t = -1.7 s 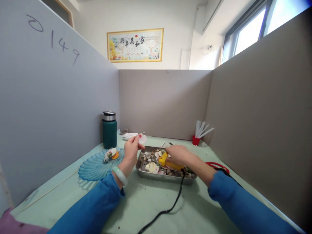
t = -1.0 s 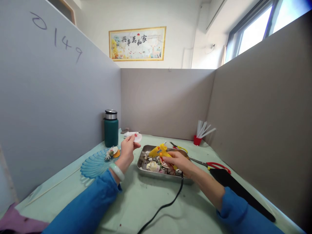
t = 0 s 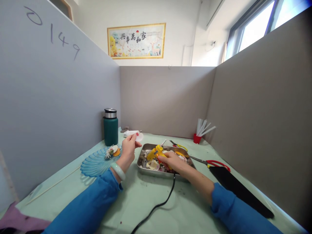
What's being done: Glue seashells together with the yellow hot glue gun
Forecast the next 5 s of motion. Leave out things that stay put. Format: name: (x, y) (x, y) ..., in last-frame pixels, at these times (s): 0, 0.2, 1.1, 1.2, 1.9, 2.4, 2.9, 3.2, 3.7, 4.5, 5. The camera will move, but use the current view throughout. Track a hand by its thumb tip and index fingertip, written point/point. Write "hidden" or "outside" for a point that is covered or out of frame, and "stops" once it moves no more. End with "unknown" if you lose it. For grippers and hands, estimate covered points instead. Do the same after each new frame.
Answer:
yellow hot glue gun: (156, 153) (157, 153) (156, 152) (156, 152) (156, 152) (155, 152) (156, 151) (157, 151) (159, 148) (171, 145) (167, 142)
pinkish white round seashell: (139, 137) (140, 137) (139, 137) (139, 137) (139, 137) (139, 137) (139, 137) (140, 137) (140, 138) (142, 139) (152, 151)
left hand: (138, 133)/(139, 135) (139, 134)/(139, 135) (138, 134)/(139, 135) (138, 134)/(139, 135) (138, 134)/(139, 135) (138, 134)/(139, 136) (138, 134)/(139, 136) (138, 134)/(139, 136) (139, 134)/(140, 136) (142, 136)/(142, 138) (151, 146)/(153, 148)
right hand: (158, 157)/(164, 164) (158, 156)/(164, 164) (158, 158)/(163, 164) (158, 158)/(163, 164) (158, 158)/(162, 164) (158, 157)/(163, 164) (158, 155)/(163, 163) (158, 155)/(163, 162) (160, 152)/(163, 159) (172, 145)/(171, 150) (169, 144)/(167, 149)

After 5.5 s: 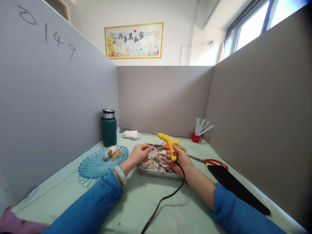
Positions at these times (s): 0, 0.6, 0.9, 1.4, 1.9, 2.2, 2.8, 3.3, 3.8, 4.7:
yellow hot glue gun: (169, 141) (170, 141) (170, 141) (170, 141) (170, 140) (171, 141) (167, 141) (141, 152) (60, 207) outside
pinkish white round seashell: (153, 153) hidden hidden hidden (145, 159) stops
cream yellow seashell: (151, 165) (151, 165) (151, 165) (151, 165) (152, 154) (151, 154) (137, 149) (100, 151) (37, 156) (33, 142)
left hand: (154, 148)/(154, 151) (148, 151)/(150, 149) (146, 152)/(150, 151) (149, 160)/(150, 160) (150, 150)/(150, 150) (149, 151)/(150, 150) (136, 147)/(136, 148) (99, 147)/(99, 148) (35, 154)/(41, 153) (27, 137)/(39, 133)
right hand: (172, 143)/(170, 149) (173, 143)/(170, 148) (172, 143)/(169, 148) (172, 143)/(170, 149) (172, 143)/(170, 148) (172, 143)/(170, 149) (169, 144)/(167, 152) (143, 156)/(141, 164) (67, 213)/(78, 218) outside/(62, 233)

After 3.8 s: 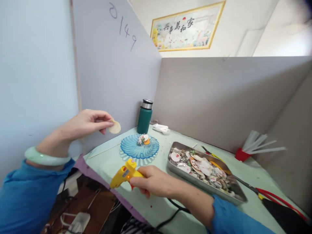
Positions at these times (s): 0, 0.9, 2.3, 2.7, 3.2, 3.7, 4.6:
yellow hot glue gun: (125, 174) (94, 192) (149, 164) (170, 160) (230, 152) (230, 155) (246, 152)
cream yellow seashell: (115, 127) (121, 115) (117, 138) (123, 152) (188, 137) (194, 170) (194, 170)
left hand: (113, 125)/(114, 125) (119, 111)/(120, 110) (111, 137)/(115, 132) (120, 151)/(121, 148) (190, 136)/(188, 137) (192, 153)/(193, 154) (209, 154)/(204, 153)
right hand: (131, 181)/(136, 189) (103, 194)/(120, 193) (153, 165)/(153, 180) (173, 167)/(172, 181) (228, 160)/(224, 169) (233, 161)/(227, 167) (235, 157)/(233, 159)

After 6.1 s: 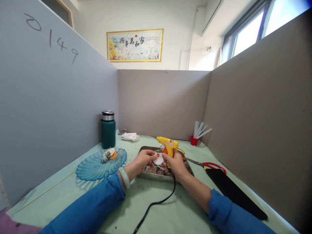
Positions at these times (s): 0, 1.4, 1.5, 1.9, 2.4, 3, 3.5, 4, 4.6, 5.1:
yellow hot glue gun: (169, 144) (170, 148) (169, 149) (169, 150) (168, 150) (168, 150) (167, 153) stops
white ribbed seashell: (158, 159) (152, 151) stops
left hand: (160, 157)/(159, 156) (153, 148)/(152, 150) stops
right hand: (164, 153)/(165, 149) (167, 155)/(168, 158) (167, 156)/(168, 158) (166, 157)/(168, 157) (166, 158)/(166, 157) (166, 158)/(167, 158) (164, 160)/(165, 159) stops

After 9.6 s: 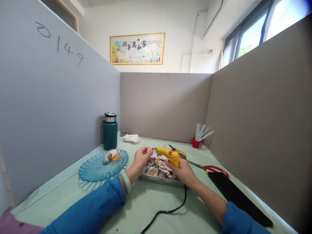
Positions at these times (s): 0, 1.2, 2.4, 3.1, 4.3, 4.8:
yellow hot glue gun: (171, 155) (171, 155) (170, 155) (172, 159) (166, 164) (166, 164)
white ribbed seashell: (153, 153) (153, 153) (153, 154) (153, 153) (161, 159) (161, 160)
left hand: (155, 149)/(153, 151) (154, 149)/(153, 150) (156, 151)/(155, 152) (155, 149)/(153, 150) (162, 155)/(162, 155) (163, 156)/(164, 159)
right hand: (167, 161)/(169, 165) (167, 161)/(169, 165) (167, 162)/(168, 164) (170, 161)/(173, 159) (168, 157)/(167, 161) (168, 157)/(169, 164)

